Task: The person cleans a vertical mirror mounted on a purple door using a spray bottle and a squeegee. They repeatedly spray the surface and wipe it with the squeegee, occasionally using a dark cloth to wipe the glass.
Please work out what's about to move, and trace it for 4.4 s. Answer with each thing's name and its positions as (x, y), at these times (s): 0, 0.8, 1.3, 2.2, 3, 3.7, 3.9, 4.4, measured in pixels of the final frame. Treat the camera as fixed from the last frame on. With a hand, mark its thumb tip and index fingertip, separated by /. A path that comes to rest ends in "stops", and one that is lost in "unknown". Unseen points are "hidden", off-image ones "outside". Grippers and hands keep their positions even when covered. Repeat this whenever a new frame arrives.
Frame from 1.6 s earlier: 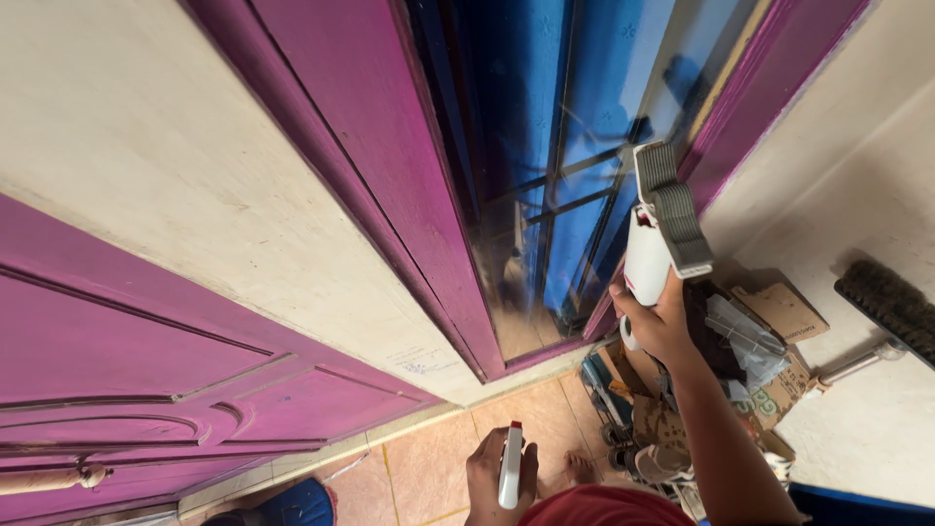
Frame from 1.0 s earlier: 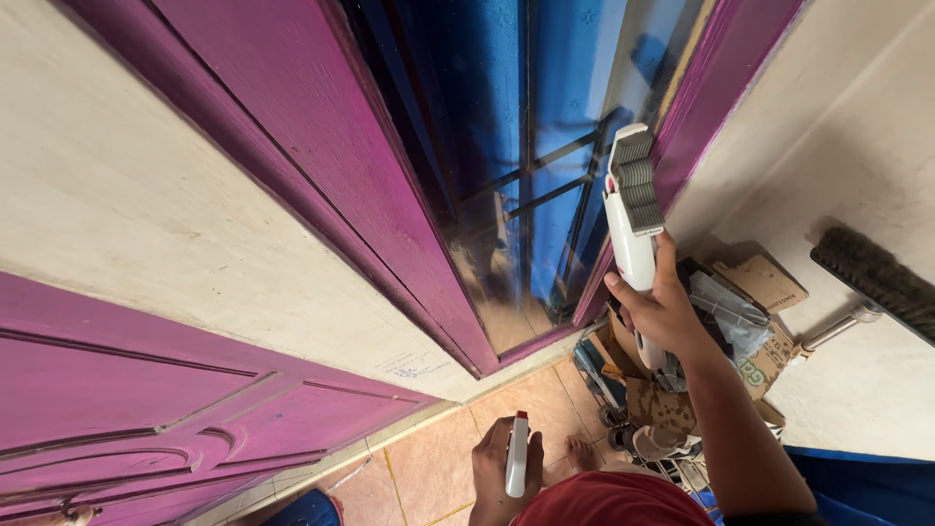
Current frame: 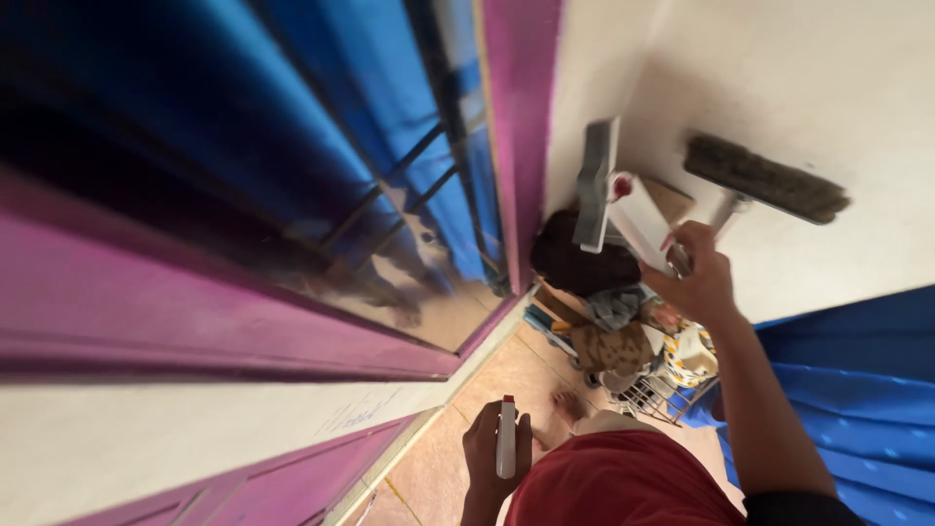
white squeegee with gray pad: (631, 213) (644, 256) (612, 262) (588, 277) (542, 280) (429, 211) (369, 139) (433, 257)
orange spray bottle with white head: (507, 438) (559, 314) (541, 295) (511, 311) (493, 391) (465, 430) (462, 438) (429, 488)
left hand: (525, 415)/(516, 405) (598, 307)/(566, 270) (583, 275)/(547, 262) (548, 289)/(517, 280) (513, 356)/(497, 358) (468, 397)/(463, 399) (465, 408)/(459, 408) (431, 456)/(427, 457)
right hand: (645, 272)/(672, 245) (633, 313)/(673, 284) (611, 316)/(642, 282) (599, 324)/(626, 291) (569, 330)/(572, 288) (454, 271)/(461, 224) (403, 233)/(418, 165) (450, 302)/(454, 267)

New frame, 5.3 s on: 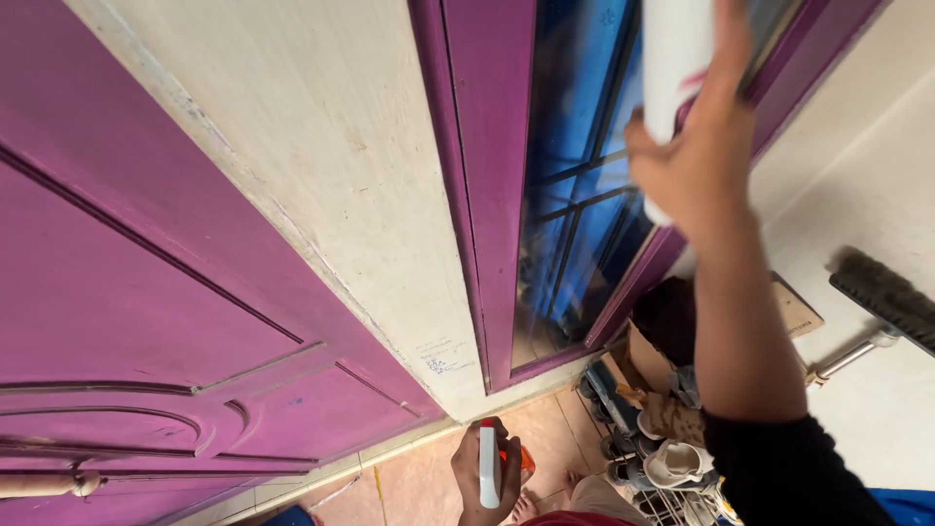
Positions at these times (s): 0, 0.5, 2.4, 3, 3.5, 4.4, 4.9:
white squeegee with gray pad: (676, 51) (600, 183) (578, 294) (592, 392) (616, 409) (586, 344) (604, 400)
orange spray bottle with white head: (492, 466) (478, 477) (547, 474) (566, 329) (606, 349) (556, 442) (557, 427)
left hand: (512, 436)/(504, 433) (506, 454)/(496, 454) (570, 468)/(559, 433) (595, 309)/(575, 300) (640, 329)/(614, 324) (576, 402)/(563, 424) (586, 395)/(574, 397)
right hand: (640, 114)/outside (582, 253)/(628, 194) (580, 351)/(593, 300) (607, 439)/(605, 379) (629, 456)/(633, 393) (596, 397)/(607, 340) (611, 452)/(618, 391)

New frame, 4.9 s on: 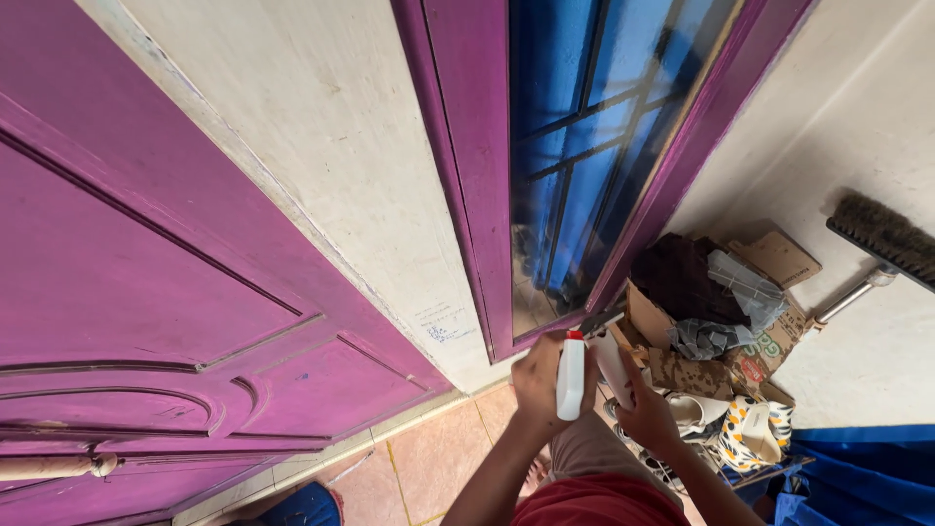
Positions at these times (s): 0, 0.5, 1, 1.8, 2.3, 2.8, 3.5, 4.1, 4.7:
white squeegee with gray pad: (611, 358) (592, 284) (623, 66) (583, 252) (670, 16) (567, 238) (639, 134) (637, 172) (622, 179)
orange spray bottle with white head: (568, 377) (548, 406) (528, 442) (534, 445) (528, 413) (493, 393) (480, 406) (533, 401) (555, 418)
left hand: (595, 344)/(584, 347) (579, 374)/(565, 372) (556, 420)/(551, 412) (561, 424)/(562, 419) (554, 389)/(546, 397) (511, 386)/(511, 391) (502, 397)/(495, 400) (552, 389)/(542, 391) (572, 400)/(563, 402)
right hand: (620, 407)/(624, 348) (595, 334)/(602, 288) (603, 157)/(644, 81) (588, 305)/(592, 252) (635, 132)/(702, 8) (557, 291)/(584, 234) (617, 208)/(659, 132) (649, 251)/(651, 172) (632, 243)/(640, 179)

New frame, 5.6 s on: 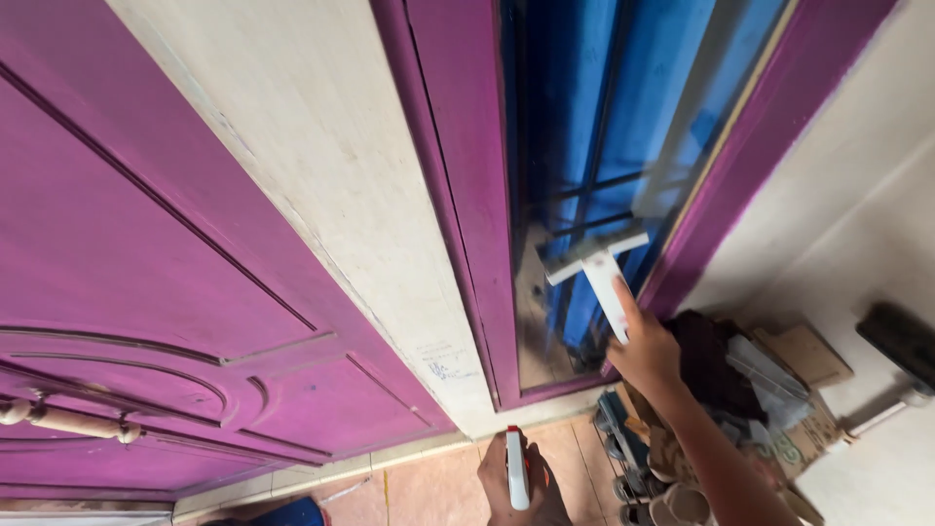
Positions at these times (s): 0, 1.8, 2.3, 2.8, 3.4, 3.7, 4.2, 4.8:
white squeegee with gray pad: (606, 281) (602, 229) outside (578, 284) (650, 109) (668, 71) (629, 263) (600, 329)
orange spray bottle with white head: (519, 470) hidden hidden (530, 452) (540, 466) (542, 463) (531, 470) (525, 460)
right hand: (619, 336)/(619, 273) (656, 223)/(601, 228) (799, 28)/outside (619, 302)/(586, 275) (697, 159)/(691, 61) (633, 180)/(711, 97) (620, 314)/(651, 275) (597, 375)/(612, 339)

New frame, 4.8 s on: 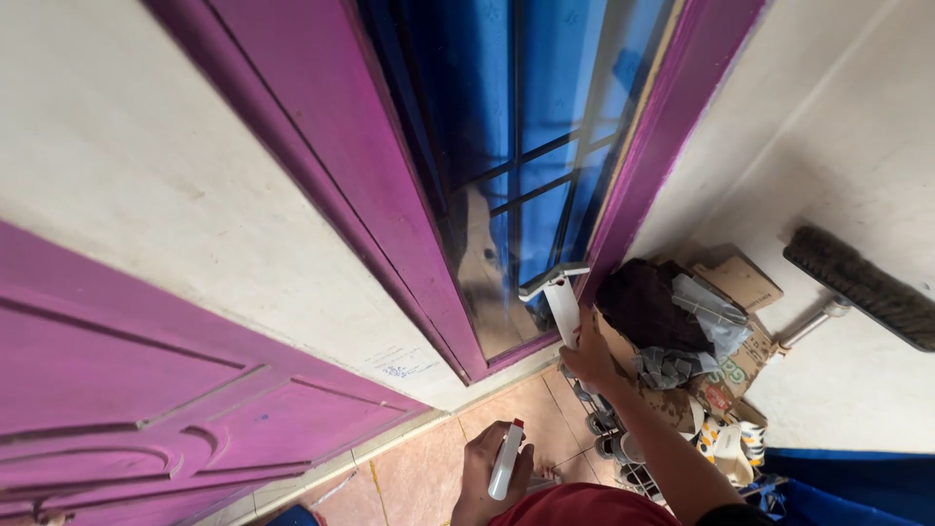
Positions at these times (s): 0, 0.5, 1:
white squeegee with gray pad: (561, 301) (610, 206) (648, 84)
orange spray bottle with white head: (507, 460) (459, 438) (452, 433)
left hand: (528, 446)/(525, 433) (483, 425)/(479, 416) (476, 425)/(473, 418)
right hand: (565, 347)/(574, 308) (569, 277)/(593, 231) (585, 199)/(642, 80)

